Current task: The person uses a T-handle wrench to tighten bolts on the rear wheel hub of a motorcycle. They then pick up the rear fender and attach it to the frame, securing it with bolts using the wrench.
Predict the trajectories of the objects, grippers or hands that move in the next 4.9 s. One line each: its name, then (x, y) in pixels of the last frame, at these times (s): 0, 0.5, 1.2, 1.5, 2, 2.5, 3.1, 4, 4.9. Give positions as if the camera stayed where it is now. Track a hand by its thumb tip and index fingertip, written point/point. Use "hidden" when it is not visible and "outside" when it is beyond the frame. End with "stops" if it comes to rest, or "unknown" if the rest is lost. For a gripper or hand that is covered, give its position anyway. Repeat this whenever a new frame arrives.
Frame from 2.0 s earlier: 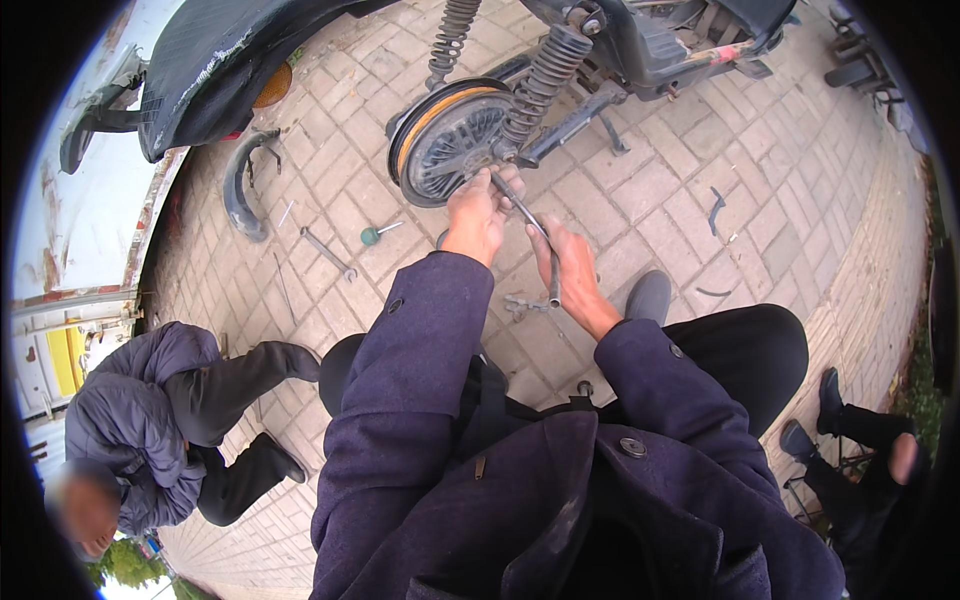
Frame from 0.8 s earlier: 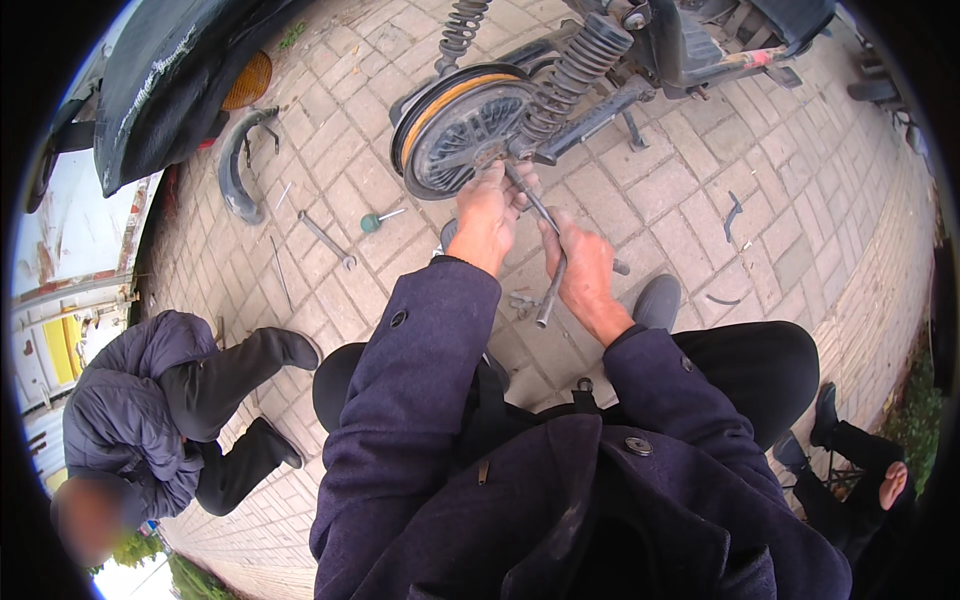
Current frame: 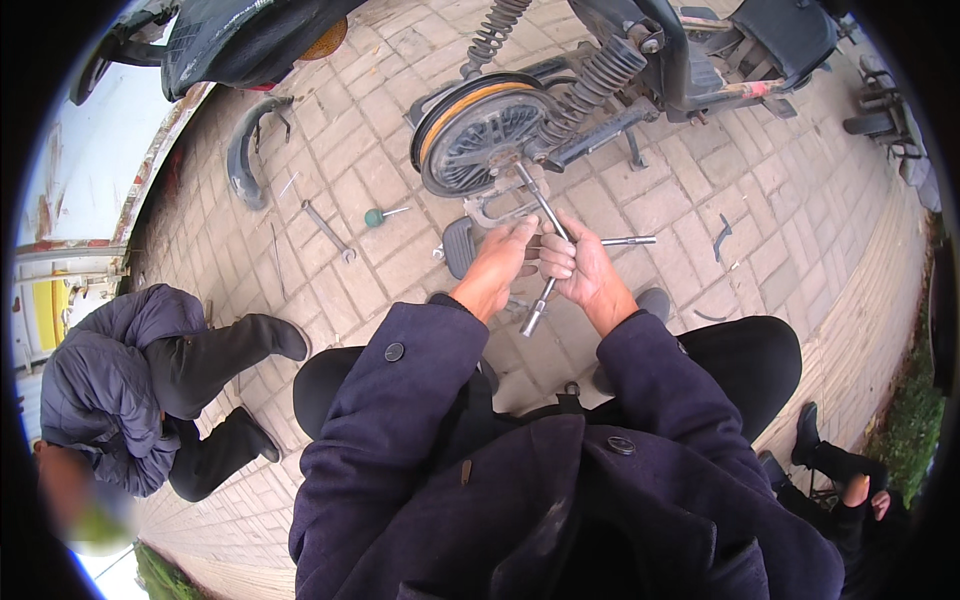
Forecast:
left hand: (531, 217)/(544, 228) (548, 204)/(558, 219) (547, 196)/(556, 208) (546, 197)/(553, 208) (545, 193)/(551, 201) stops
right hand: (562, 210)/(549, 226) (575, 220)/(541, 242) (563, 227)/(541, 242) (567, 234)/(543, 255) (555, 236)/(557, 248) (564, 254)/(589, 239) (575, 242)/(561, 269) (575, 268)/(599, 251) (562, 261)/(575, 243)

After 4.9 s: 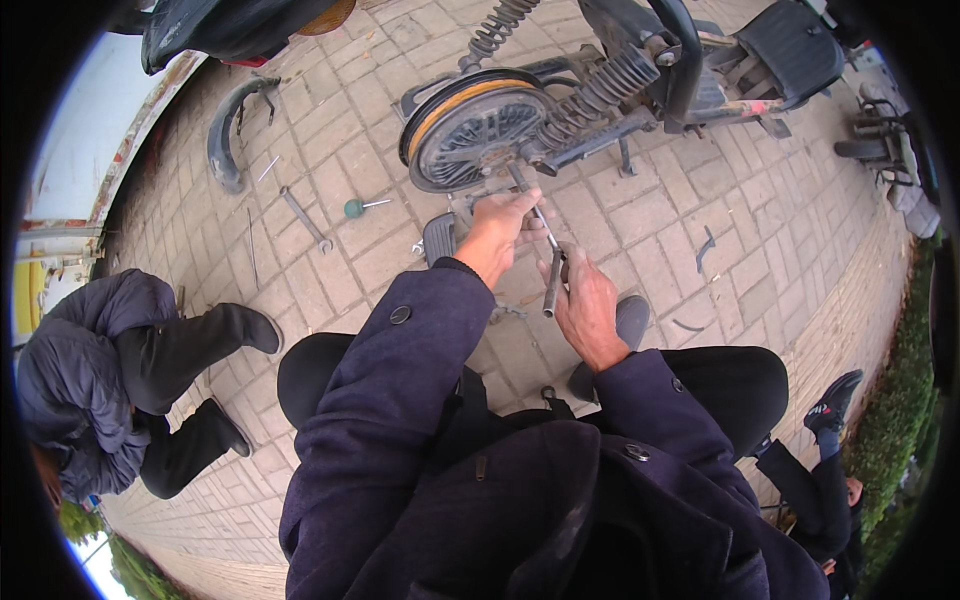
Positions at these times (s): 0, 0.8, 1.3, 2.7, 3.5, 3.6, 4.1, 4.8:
Y-shaped metal socket wrench: (558, 252) (554, 253) (559, 254) (554, 252) (558, 251) (557, 251) (551, 251) (579, 268)
left hand: (539, 192)/(539, 199) (538, 191)/(539, 198) (539, 191)/(540, 199) (534, 188)/(541, 202) (536, 188)/(543, 200) (535, 186)/(544, 201) (537, 190)/(542, 199) (490, 164)/(481, 162)
right hand: (549, 267)/(564, 249) (546, 280)/(565, 256) (563, 240)/(539, 268) (546, 270)/(566, 256) (564, 240)/(544, 264) (549, 277)/(570, 267) (534, 232)/(539, 227) (572, 241)/(551, 256)

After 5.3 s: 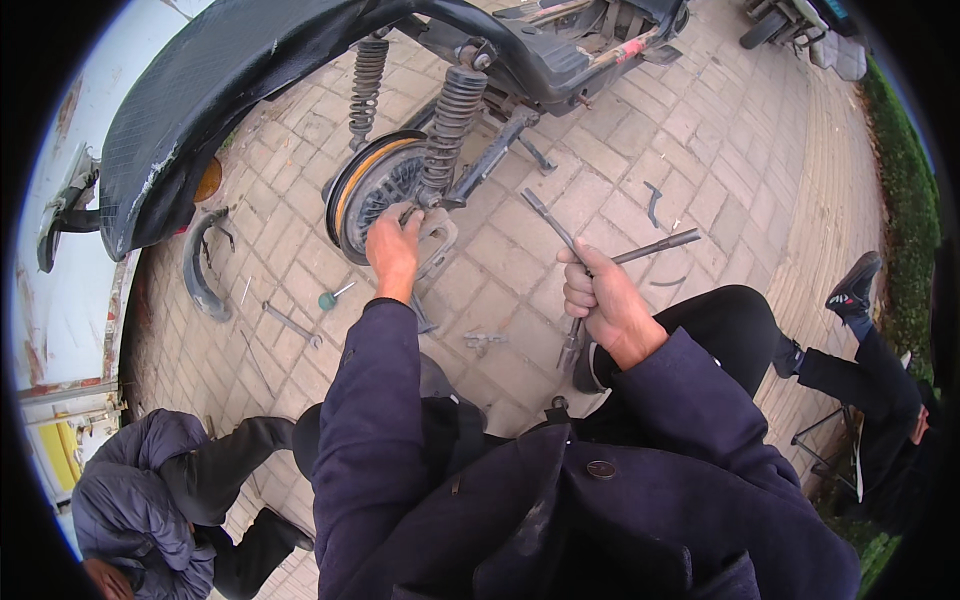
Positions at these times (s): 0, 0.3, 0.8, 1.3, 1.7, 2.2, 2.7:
Y-shaped metal socket wrench: (597, 267) (581, 275) (552, 293) (520, 315) (466, 304) (492, 308) (493, 306)
left hand: (420, 214)/(407, 206) (417, 214)/(405, 211) (212, 235)/(214, 214) (176, 335)/(176, 307) (179, 345)/(183, 308) (197, 316)/(204, 289) (252, 259)/(262, 243)
right hand: (580, 241)/(564, 259) (565, 252)/(551, 270) (538, 277)/(531, 293) (510, 315)/(515, 327) (449, 306)/(457, 313) (477, 316)/(485, 318) (487, 320)/(504, 310)

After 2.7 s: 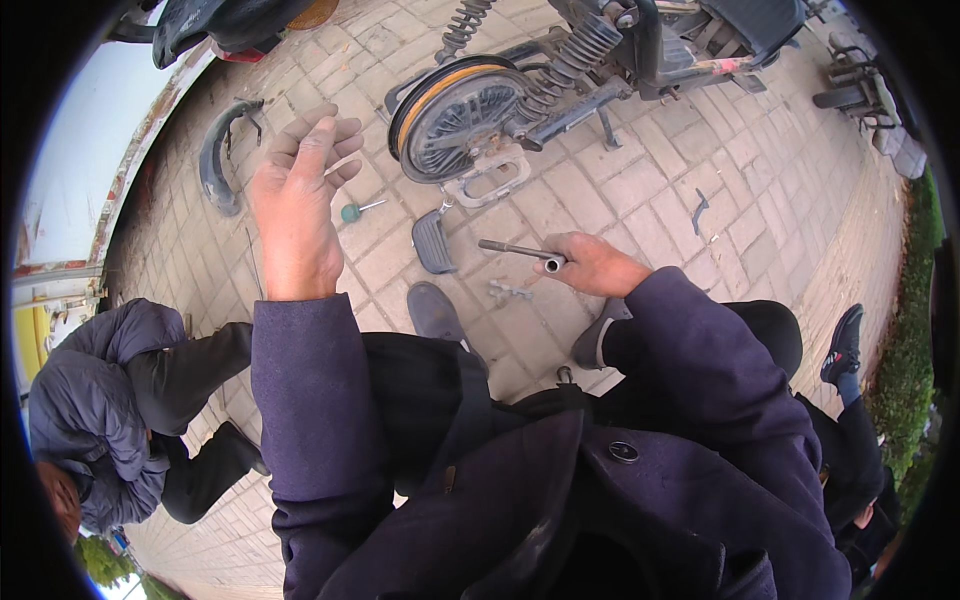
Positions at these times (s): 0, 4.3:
Y-shaped metal socket wrench: (546, 256) (757, 63)
left hand: (323, 123)/(332, 114) (377, 313)/(363, 289)
right hand: (538, 269)/(554, 264) (694, 14)/(676, 19)

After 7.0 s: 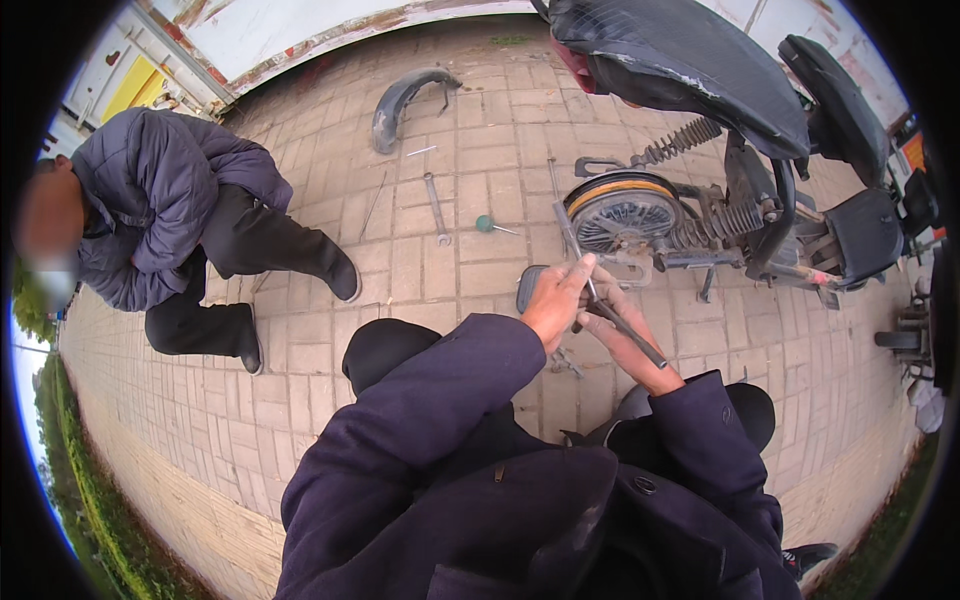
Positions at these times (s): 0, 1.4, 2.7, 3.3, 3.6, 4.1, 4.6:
Y-shaped metal socket wrench: (594, 301) (461, 251) (582, 299) (548, 351) (538, 324) stops
left hand: (586, 256)/(603, 280) (450, 198)/(470, 218) (561, 253)/(562, 260) (402, 288)/(379, 276) (399, 298)/(380, 272) (402, 300)/(380, 267) (392, 293)/(384, 271)
right hand: (585, 313)/(585, 287) (584, 334)/(592, 323) (583, 300)/(572, 298) (535, 325)/(536, 340) (520, 301)/(526, 312) (462, 160)/(472, 165) (400, 117)/(409, 118)

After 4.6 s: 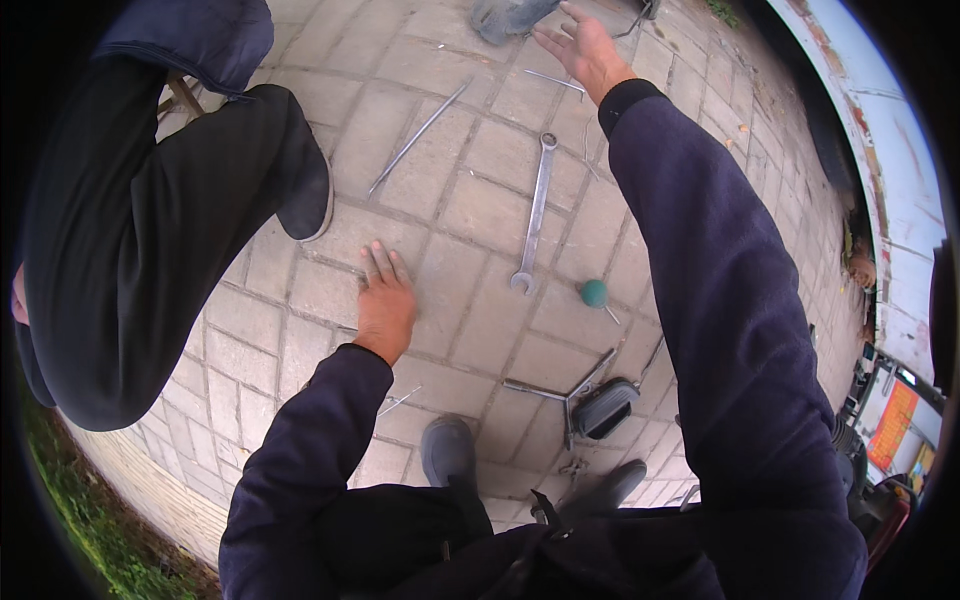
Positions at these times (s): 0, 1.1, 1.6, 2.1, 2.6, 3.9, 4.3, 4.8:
Y-shaped metal socket wrench: (567, 397) (567, 397) (567, 397) (567, 397) (567, 397) (567, 397) (613, 432) (607, 486)
curved black rear fender: (518, 13) (661, 331) (675, 573) (831, 463) (822, 537) (798, 535) (787, 593) (802, 576)
left hand: (394, 298)/(390, 253) (414, 286)/(378, 220) (530, 509)/(630, 477) (636, 585)/(677, 533) (741, 571)/(789, 544) (751, 561)/(777, 524) (761, 568)/(778, 527) (756, 559)/(786, 510)
right hand: (561, 2)/(559, 7) (707, 338)/(666, 339) (735, 515)/(708, 503) (737, 525)/(735, 511) (721, 478)/(710, 472) (538, 426)/(543, 419) (616, 506)/(607, 490) (623, 512)/(624, 505)

